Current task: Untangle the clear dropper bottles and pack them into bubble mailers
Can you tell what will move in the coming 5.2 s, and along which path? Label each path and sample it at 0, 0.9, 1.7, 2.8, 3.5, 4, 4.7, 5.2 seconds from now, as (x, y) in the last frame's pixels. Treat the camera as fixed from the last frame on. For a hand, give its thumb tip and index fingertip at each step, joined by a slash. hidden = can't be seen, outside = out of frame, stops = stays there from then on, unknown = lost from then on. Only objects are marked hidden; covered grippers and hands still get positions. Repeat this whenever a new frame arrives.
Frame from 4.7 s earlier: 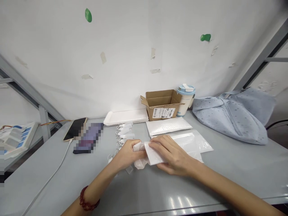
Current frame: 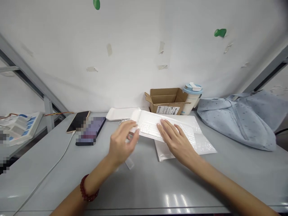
white bubble mailer: (162, 127) (177, 141) (179, 141) (180, 140) (178, 142) (179, 142) (180, 141) (186, 146)
clear dropper bottle: hidden (129, 122) (129, 122) (129, 123) (129, 121) (129, 122) (136, 130) (151, 139)
left hand: (138, 132)/(139, 127) (150, 139)/(144, 149) (119, 131)/(121, 130) (126, 128)/(126, 132) (122, 123)/(124, 123) (122, 127)/(122, 125) (130, 128)/(130, 131) (146, 138)/(149, 139)
right hand: (169, 135)/(158, 126) (160, 149)/(153, 132) (164, 142)/(158, 130) (164, 142)/(158, 130) (163, 145)/(156, 132) (163, 144)/(157, 132) (164, 142)/(157, 130) (163, 145)/(155, 134)

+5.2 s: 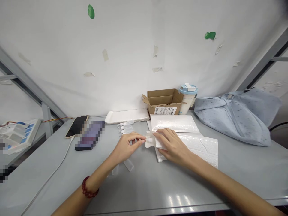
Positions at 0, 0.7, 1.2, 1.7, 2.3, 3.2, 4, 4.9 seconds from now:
white bubble mailer: (183, 146) (179, 148) (169, 145) (169, 137) (170, 136) (168, 140) (166, 140) (187, 135)
clear dropper bottle: (128, 123) (128, 123) (128, 123) (128, 123) (129, 122) (142, 135) hidden hidden
left hand: (144, 140)/(148, 140) (149, 144)/(144, 141) (148, 142)/(141, 144) (121, 126)/(122, 123) (120, 123)/(120, 123) (140, 135)/(138, 135) (141, 131)/(131, 143) (160, 138)/(162, 138)
right hand: (161, 145)/(153, 135) (161, 151)/(150, 142) (159, 152)/(151, 134) (165, 143)/(157, 128) (165, 142)/(158, 127) (163, 145)/(155, 131) (164, 142)/(154, 132) (171, 132)/(167, 130)

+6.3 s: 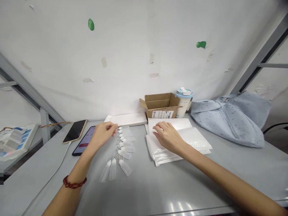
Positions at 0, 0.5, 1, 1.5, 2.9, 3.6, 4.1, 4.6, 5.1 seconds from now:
white bubble mailer: (177, 142) (163, 151) stops
white bubble mailer: (126, 119) (124, 120) (122, 120) (122, 129) (172, 137) (177, 138) (172, 138) (171, 142) (171, 139)
clear dropper bottle: (125, 167) (125, 167) (125, 167) (125, 167) (125, 167) (127, 167) (134, 137) hidden hidden
left hand: (118, 125)/(116, 132) (100, 125)/(101, 130) (104, 124)/(105, 126) (97, 120)/(96, 118) (130, 134)/(127, 142) (123, 169)/(129, 167) (132, 140)/(134, 135) (141, 145)/(148, 143) (125, 148)/(119, 155)
right hand: (155, 131)/(154, 131) (135, 121)/(134, 122) (136, 121)/(134, 123) (141, 141)/(141, 125) (162, 140)/(155, 134) (164, 139)/(159, 132) (163, 142)/(157, 133) (161, 146)/(153, 138) (163, 143)/(156, 133)

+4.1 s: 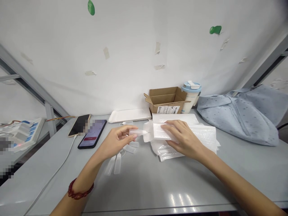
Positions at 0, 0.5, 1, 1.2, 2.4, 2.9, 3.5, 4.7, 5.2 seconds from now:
white bubble mailer: (181, 134) (180, 139) (180, 135) (180, 135) (178, 140) (177, 140) (178, 138) (179, 143) (179, 139)
clear dropper bottle: (118, 164) (118, 164) (118, 164) (117, 166) (144, 137) hidden hidden hidden hidden
clear dropper bottle: (110, 166) (110, 166) (110, 166) (110, 166) (110, 166) (110, 166) (110, 166) (147, 140) (146, 137)
left hand: (137, 135)/(138, 130) (147, 140)/(153, 138) (130, 143)/(124, 150) (124, 159)/(109, 159) (143, 137)/(144, 144) (141, 135)/(141, 137) (130, 133)/(130, 137) (144, 140)/(147, 139) (140, 134)/(143, 137)
right hand: (169, 138)/(162, 129) (167, 142)/(159, 133) (169, 139)/(162, 129) (169, 138)/(162, 128) (165, 144)/(158, 134) (166, 144)/(158, 133) (169, 141)/(161, 131) (165, 145)/(157, 135) (167, 142)/(159, 132)

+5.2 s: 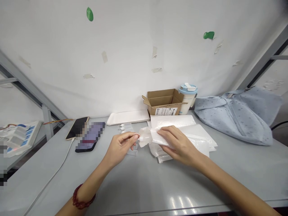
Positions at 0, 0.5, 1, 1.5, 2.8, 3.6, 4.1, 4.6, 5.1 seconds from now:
white bubble mailer: (176, 140) (173, 149) (168, 146) (164, 141) (179, 123) (174, 122) stops
left hand: (138, 136)/(141, 138) (144, 146)/(149, 146) (146, 144)/(145, 144) (144, 140)/(146, 144) (156, 125)/(154, 131) (131, 121)/(132, 121) (132, 121)/(132, 121) (129, 115)/(131, 116) (125, 128)/(128, 124)
right hand: (164, 144)/(157, 134) (162, 151)/(152, 143) (163, 148)/(151, 145) (161, 146)/(149, 139) (167, 131)/(164, 123) (168, 131)/(163, 124) (168, 133)/(162, 125) (167, 133)/(162, 125) (162, 134)/(163, 119)

